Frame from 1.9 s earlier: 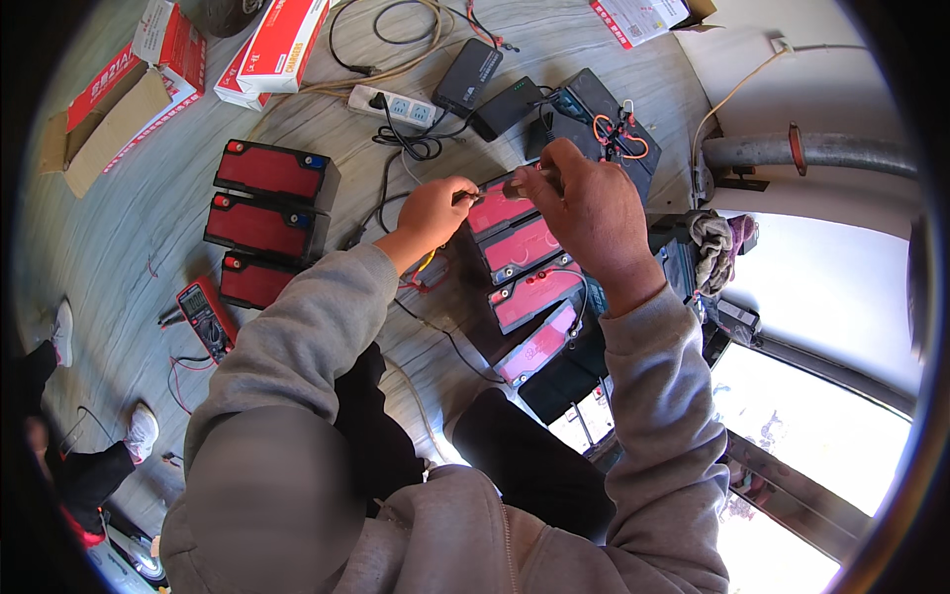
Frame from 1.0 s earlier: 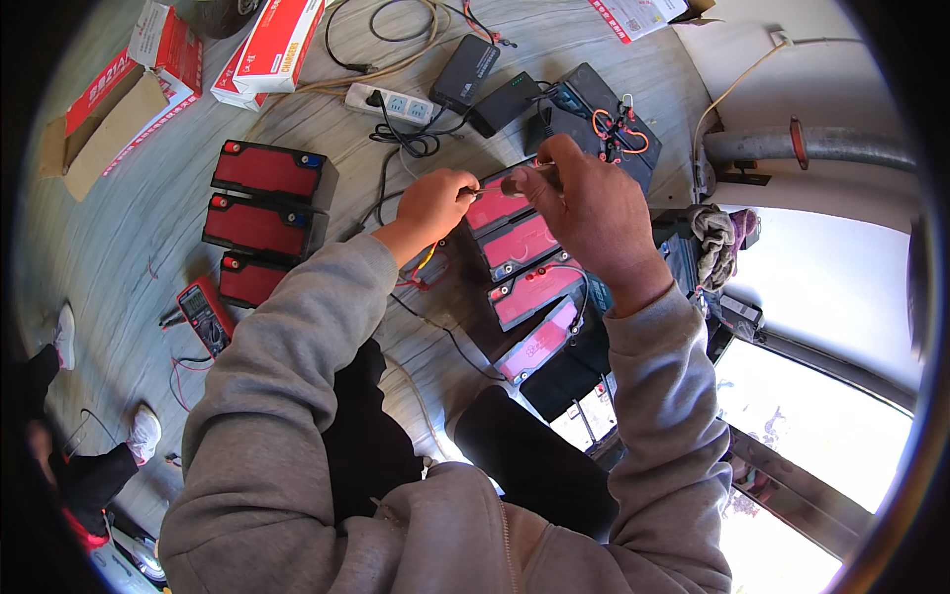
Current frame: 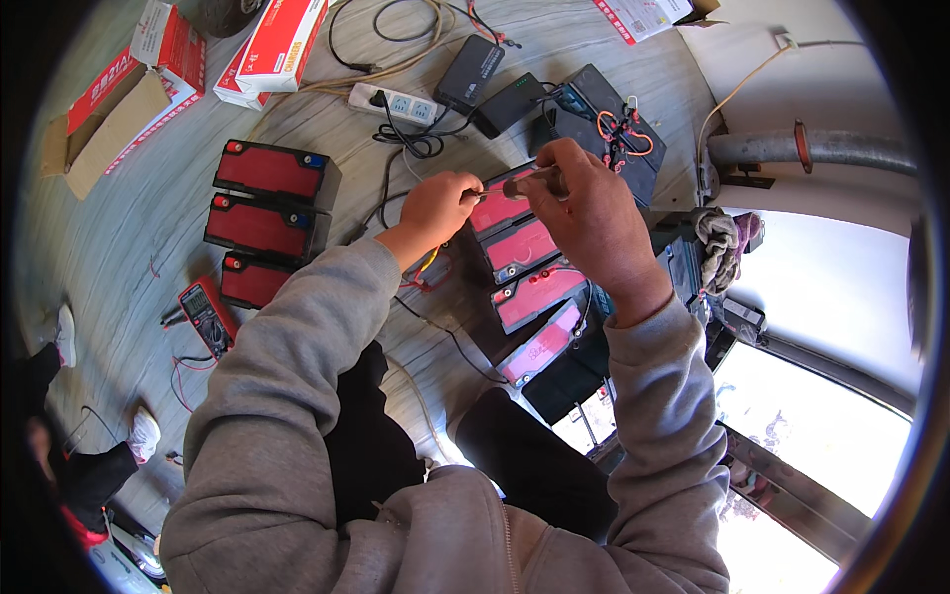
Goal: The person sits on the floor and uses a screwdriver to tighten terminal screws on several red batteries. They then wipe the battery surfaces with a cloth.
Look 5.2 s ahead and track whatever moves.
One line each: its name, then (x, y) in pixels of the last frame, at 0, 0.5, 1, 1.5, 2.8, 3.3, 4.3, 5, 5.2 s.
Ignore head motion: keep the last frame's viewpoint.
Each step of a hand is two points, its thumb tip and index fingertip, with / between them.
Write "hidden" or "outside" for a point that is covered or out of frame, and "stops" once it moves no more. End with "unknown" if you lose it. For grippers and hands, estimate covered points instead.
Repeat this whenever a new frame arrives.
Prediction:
wooden-handled screwdriver: (524, 186) (589, 169) (599, 166) (596, 164) (595, 153) stops
left hand: (475, 197)/(476, 190) (478, 193)/(474, 192) (450, 168)/(455, 186) (453, 174)/(453, 187) (480, 221)/(464, 199) (472, 216)/(457, 190) (508, 168)/(507, 158) (542, 170)/(538, 162) (541, 170)/(536, 162)
right hand: (541, 192)/(544, 173) (608, 177)/(615, 152) (619, 168)/(629, 154) (613, 162)/(623, 155) (607, 135)/(616, 139) (614, 140)/(625, 131) (618, 142)/(629, 135) (610, 140)/(623, 128) (610, 147)/(620, 135)

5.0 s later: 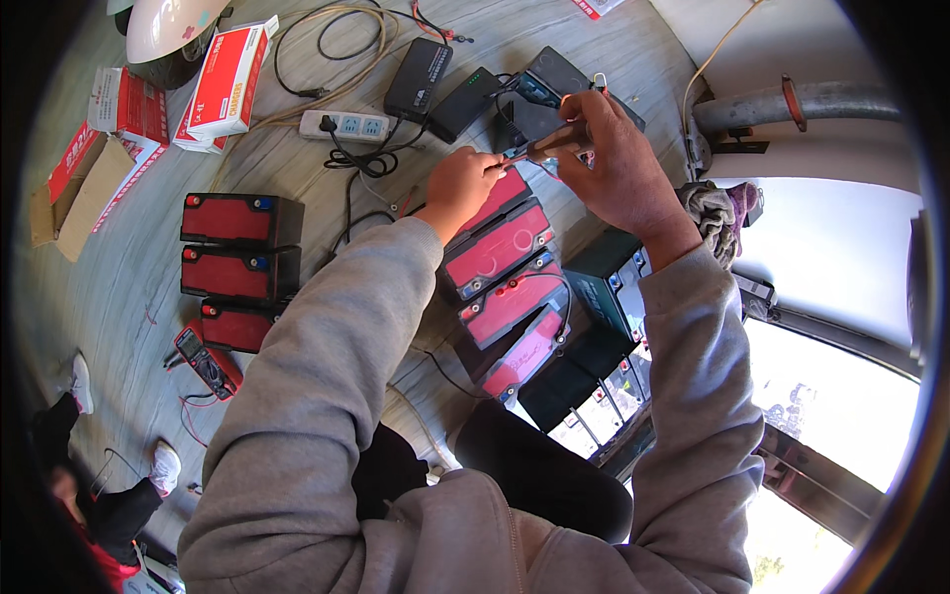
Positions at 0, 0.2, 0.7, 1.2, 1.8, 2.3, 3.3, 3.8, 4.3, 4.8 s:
wooden-handled screwdriver: (546, 147) (545, 149) (546, 142) (547, 140) (547, 145) (545, 147) (496, 278) (384, 367) (454, 412) hidden
left hand: (503, 170)/(498, 162) (502, 170)/(496, 162) (502, 169)/(490, 168) (502, 169)/(491, 167) (502, 168)/(492, 165) (503, 168)/(492, 166) (348, 236)/(361, 224) (301, 270)/(306, 273) (343, 258)/(347, 262) (383, 254)/(386, 250)
right hand: (552, 132)/(569, 115) (556, 139)/(568, 124) (568, 135)/(574, 120) (558, 129)/(570, 119) (556, 125)/(573, 123) (563, 139)/(573, 125) (543, 306)/(580, 260) (428, 404)/(396, 388) (466, 432)/(457, 409) (434, 420)/(443, 407)

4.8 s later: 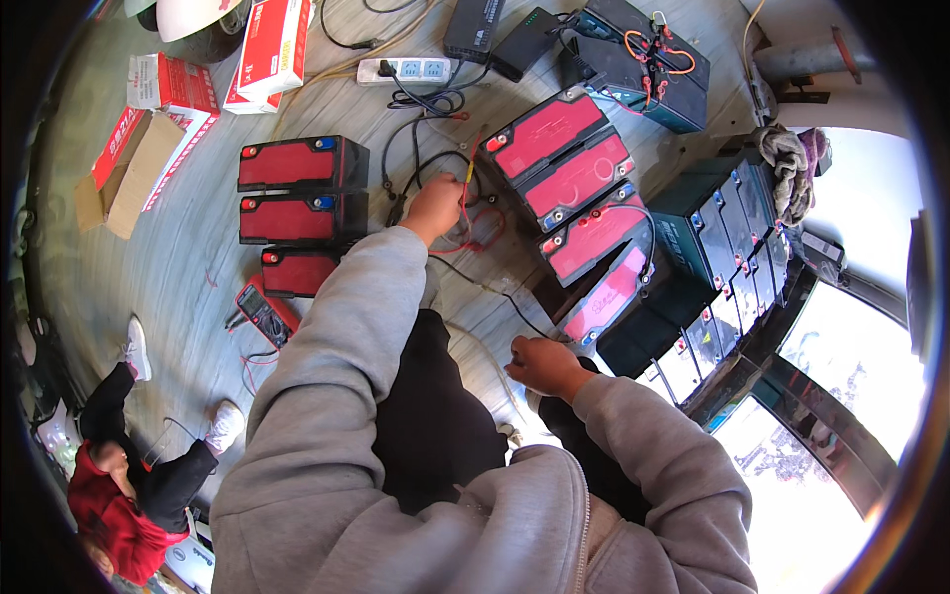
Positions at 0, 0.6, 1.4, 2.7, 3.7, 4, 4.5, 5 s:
wooden-handled screwdriver: hidden hidden hidden (493, 347) (287, 170) (281, 173) (410, 222) (505, 292)
red and yellow charging lead: (469, 172) (470, 174) (436, 205) (409, 177) hidden hidden hidden (480, 202)
left hand: (455, 197)/(458, 194) (457, 175)/(459, 170) (443, 219)/(443, 226) (407, 201)/(403, 213) (317, 201)/(324, 184) (310, 199)/(312, 187) (395, 188)/(465, 204) (506, 274)/(511, 318)
right hand: (509, 371)/(519, 357) (508, 377)/(512, 359) (660, 235)/(652, 238) (489, 359)/(484, 343) (642, 128)/(655, 131) (645, 128)/(652, 133) (573, 192)/(579, 176) (523, 342)/(515, 325)

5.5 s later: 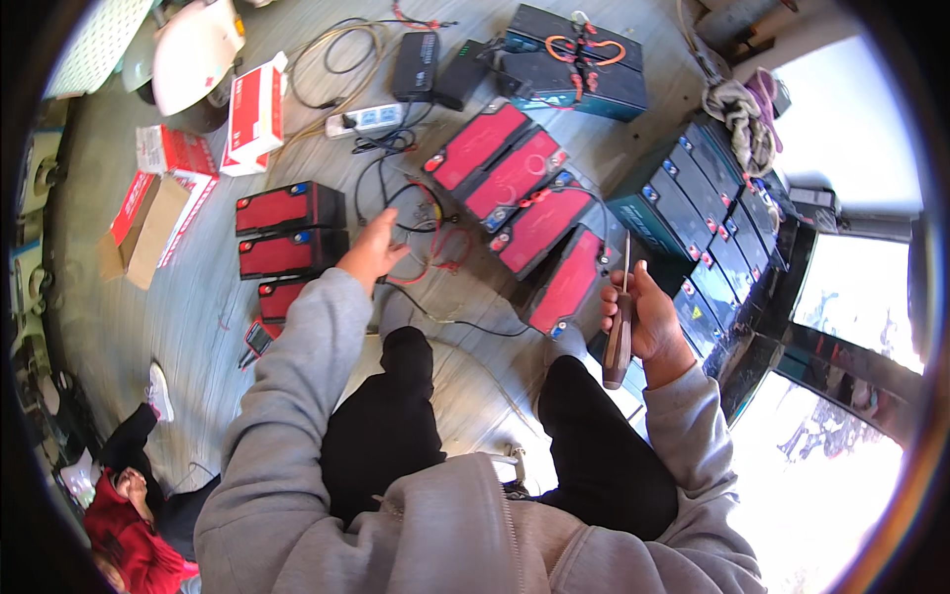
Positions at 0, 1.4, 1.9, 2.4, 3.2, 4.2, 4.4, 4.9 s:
wooden-handled screwdriver: (620, 324) (656, 295) (657, 282) (662, 278) (655, 271) stops
black jumper wire with red end: (594, 195) (594, 195) (594, 195) (594, 195) (594, 195) (548, 319) (546, 319) (531, 315)
left hand: (393, 210)/(394, 220) (560, 303)/(596, 271) (565, 303)/(596, 272) (563, 304)/(597, 272) (566, 302)/(598, 272) (579, 264)/(575, 259) (583, 259)/(590, 253) (583, 260)/(578, 257)
right hand: (637, 260)/(616, 274) (672, 310)/(658, 292) (652, 268)/(661, 266) (649, 277)/(653, 287) (666, 279)/(677, 264) (666, 288)/(680, 270) stops

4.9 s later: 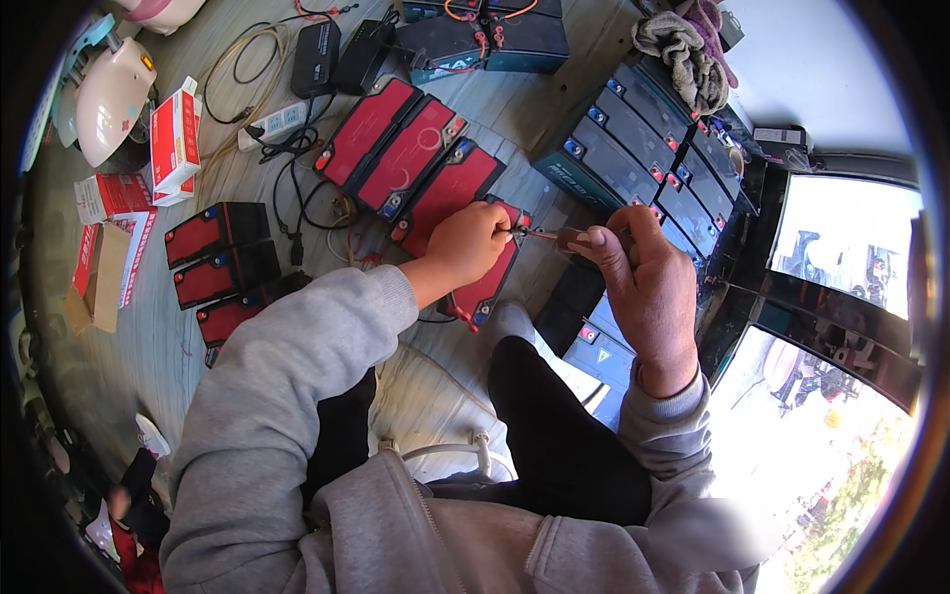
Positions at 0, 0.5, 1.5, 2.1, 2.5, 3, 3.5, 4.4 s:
wooden-handled screwdriver: (573, 239) (570, 245) (565, 271) (381, 256) (404, 309) hidden hidden hidden
grey-beige cloth: (683, 56) (683, 56) (683, 56) (683, 56) (683, 56) (671, 41) (703, 75) (542, 257)
black jumper wire with red end: (451, 303) (452, 298) (426, 310) (339, 294) hidden hidden hidden hidden
left hand: (506, 233)/(501, 230) (507, 232)/(498, 231) (480, 242)/(474, 245) (338, 240)/(338, 240) (336, 256)/(335, 245) (287, 272)/(296, 271) (286, 259)/(295, 257) (460, 313)/(482, 261)
right hand: (590, 258)/(609, 237) (582, 257)/(602, 229) (572, 300)/(589, 264) (387, 271)/(393, 247) (412, 331)/(424, 315) (677, 69)/(694, 50) (778, 101)/(763, 83) (563, 273)/(562, 252)

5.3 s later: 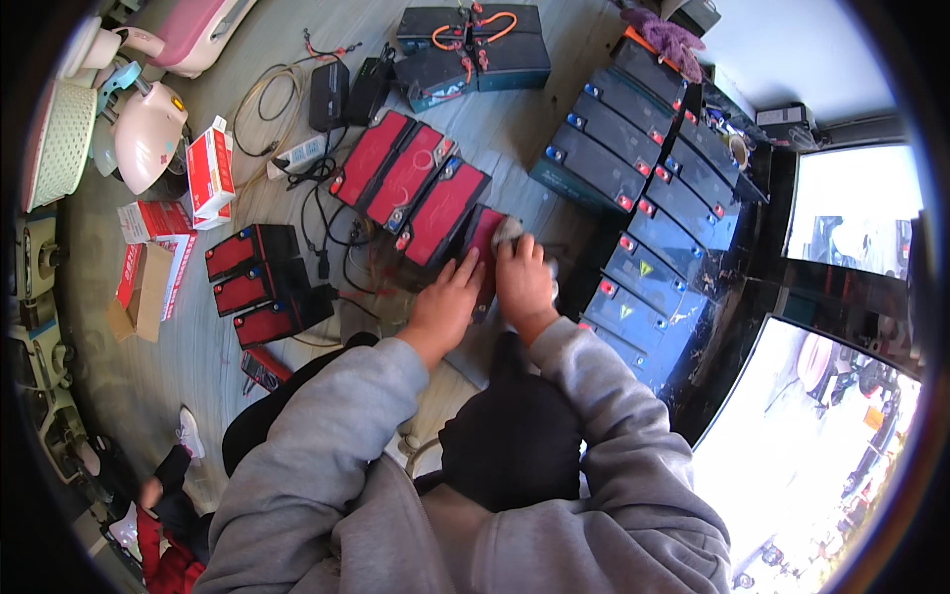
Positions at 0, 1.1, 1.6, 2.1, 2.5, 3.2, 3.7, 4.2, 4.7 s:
grey-beige cloth: (514, 238) (540, 221) (537, 204) (561, 211) (529, 230) (516, 218) (544, 257) (533, 250) (500, 212)
left hand: (466, 306)/(480, 263) (497, 276)/(497, 252) (499, 281)/(501, 255) (484, 296)/(490, 262) (469, 313)/(483, 266) (466, 316)/(480, 266) (454, 319)/(477, 274) stops
right hand: (509, 264)/(509, 246) (538, 241)/(536, 222) (537, 232)/(534, 213) (567, 224)/(557, 210) (538, 229)/(513, 215) (526, 220)/(501, 212) (546, 261)/(532, 241) (541, 257)/(523, 240) (512, 226)/(495, 219)

